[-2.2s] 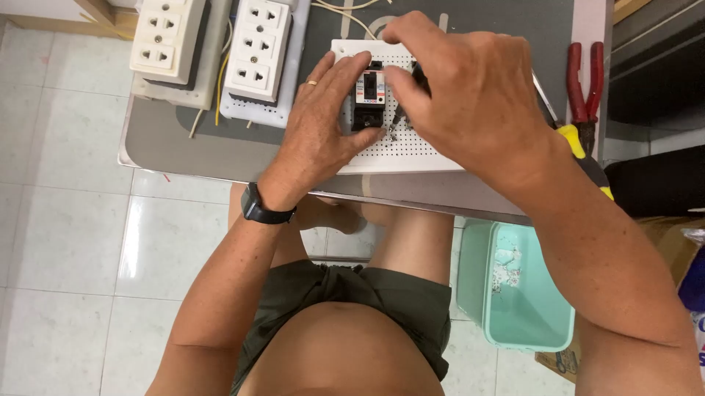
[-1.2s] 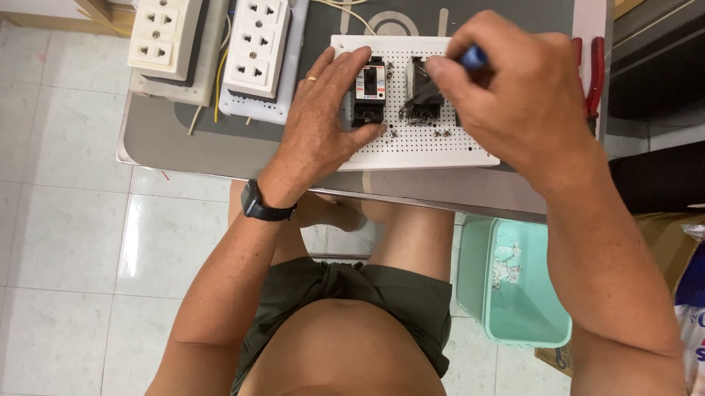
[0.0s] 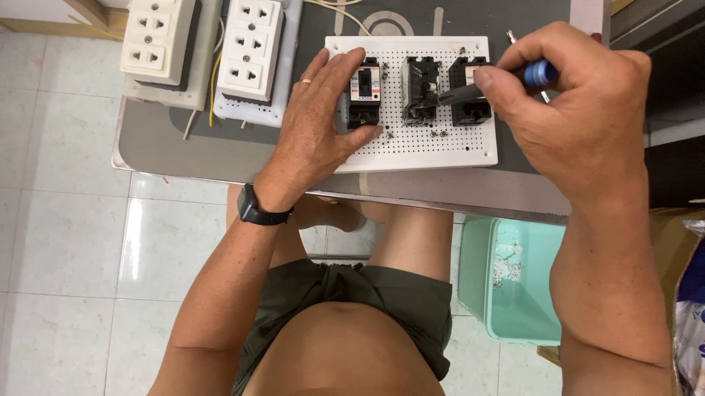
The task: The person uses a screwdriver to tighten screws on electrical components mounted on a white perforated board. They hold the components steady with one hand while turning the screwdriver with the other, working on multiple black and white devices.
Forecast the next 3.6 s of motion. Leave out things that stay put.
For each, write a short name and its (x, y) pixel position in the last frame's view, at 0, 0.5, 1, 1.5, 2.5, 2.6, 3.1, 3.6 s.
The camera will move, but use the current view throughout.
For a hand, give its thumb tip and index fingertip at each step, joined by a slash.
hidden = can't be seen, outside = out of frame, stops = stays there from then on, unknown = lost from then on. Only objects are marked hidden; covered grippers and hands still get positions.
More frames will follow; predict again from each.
blue and black screwdriver: (492, 86) (499, 99) (478, 98) (461, 86) (475, 90) (473, 90) (440, 89) (439, 82)
right hand: (483, 63)/(512, 82) (491, 81)/(509, 95) (475, 79)/(491, 88) (461, 69)/(475, 72) (474, 67)/(490, 85) (474, 68)/(488, 81) (448, 82)/(418, 71) (450, 74)/(412, 33)

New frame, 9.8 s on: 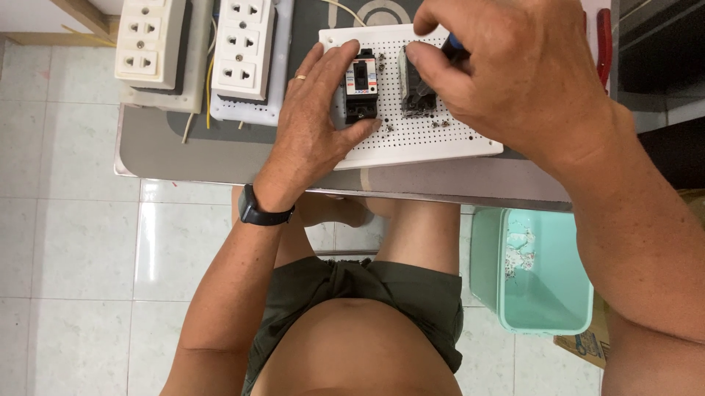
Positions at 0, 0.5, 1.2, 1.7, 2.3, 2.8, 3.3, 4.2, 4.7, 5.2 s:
right hand: (422, 38)/(428, 32) (434, 53)/(395, 28) (431, 61)/(402, 34) (431, 46)/(450, 54) (433, 53)/(406, 28) (421, 37)/(412, 23) (430, 41)/(401, 21) (443, 40)/(424, 30) (419, 53)/(420, 35) (428, 68)/outside

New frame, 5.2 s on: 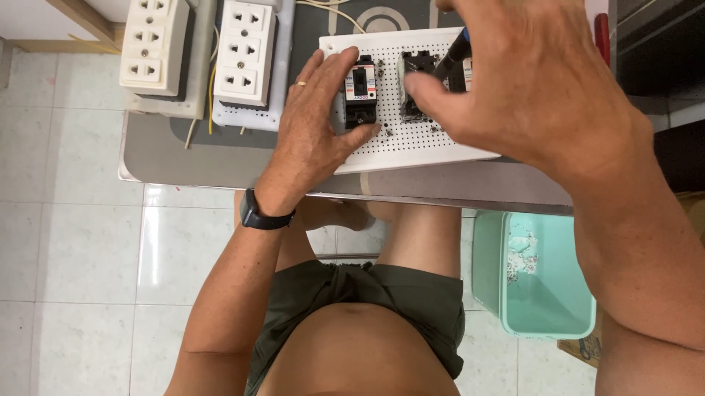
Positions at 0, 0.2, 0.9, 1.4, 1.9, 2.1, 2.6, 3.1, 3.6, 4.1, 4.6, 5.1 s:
blue and black screwdriver: (446, 64) (441, 66) (447, 62) (439, 66) (442, 63) (434, 74) (440, 70) (446, 67) (433, 72) stops
right hand: (425, 75)/(444, 4) (444, 65)/(428, 20) (434, 43)/(439, 17) (443, 59)/(404, 16) (427, 53)/(415, 16) (441, 71)/(390, 34) (431, 68)/(405, 24) (431, 53)/(429, 29) (427, 69)/(392, 35) (437, 55)/(404, 24) (432, 62)/(401, 30) (437, 62)/(397, 23)

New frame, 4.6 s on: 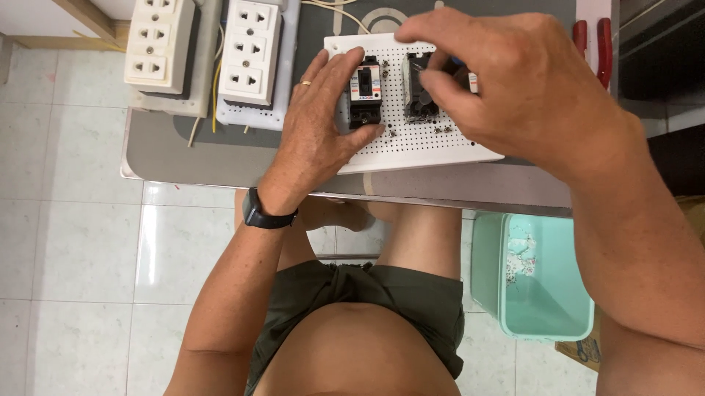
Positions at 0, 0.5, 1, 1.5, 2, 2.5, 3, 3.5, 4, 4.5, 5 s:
right hand: (436, 63)/(406, 31) (441, 63)/(402, 24) (428, 69)/(432, 37) (446, 64)/(392, 21) (436, 63)/(406, 28) (441, 67)/(401, 30) (427, 64)/(454, 44) (426, 67)/(414, 39) (427, 56)/(409, 30) (417, 88)/outside (440, 63)/(392, 26)

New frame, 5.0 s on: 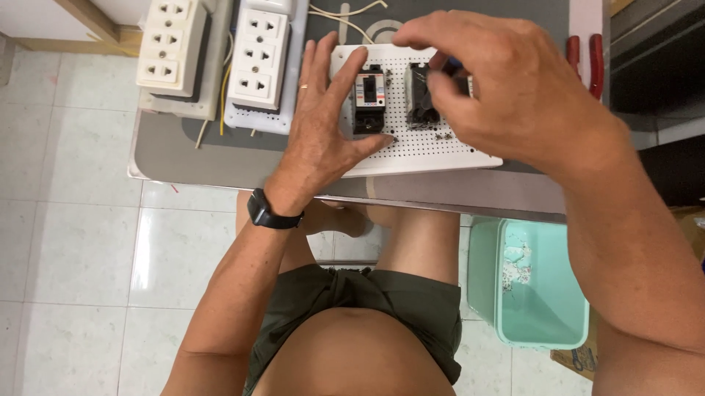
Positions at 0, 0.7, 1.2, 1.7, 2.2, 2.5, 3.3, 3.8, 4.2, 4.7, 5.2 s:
right hand: (444, 73)/(399, 38) (444, 82)/(401, 48) (445, 76)/(435, 67) (425, 70)/(410, 40) (444, 76)/(402, 51) (429, 65)/(406, 50) (427, 67)/(400, 33) (454, 68)/(405, 33) (440, 80)/(407, 50) (442, 78)/(445, 53) (433, 69)/(428, 43)

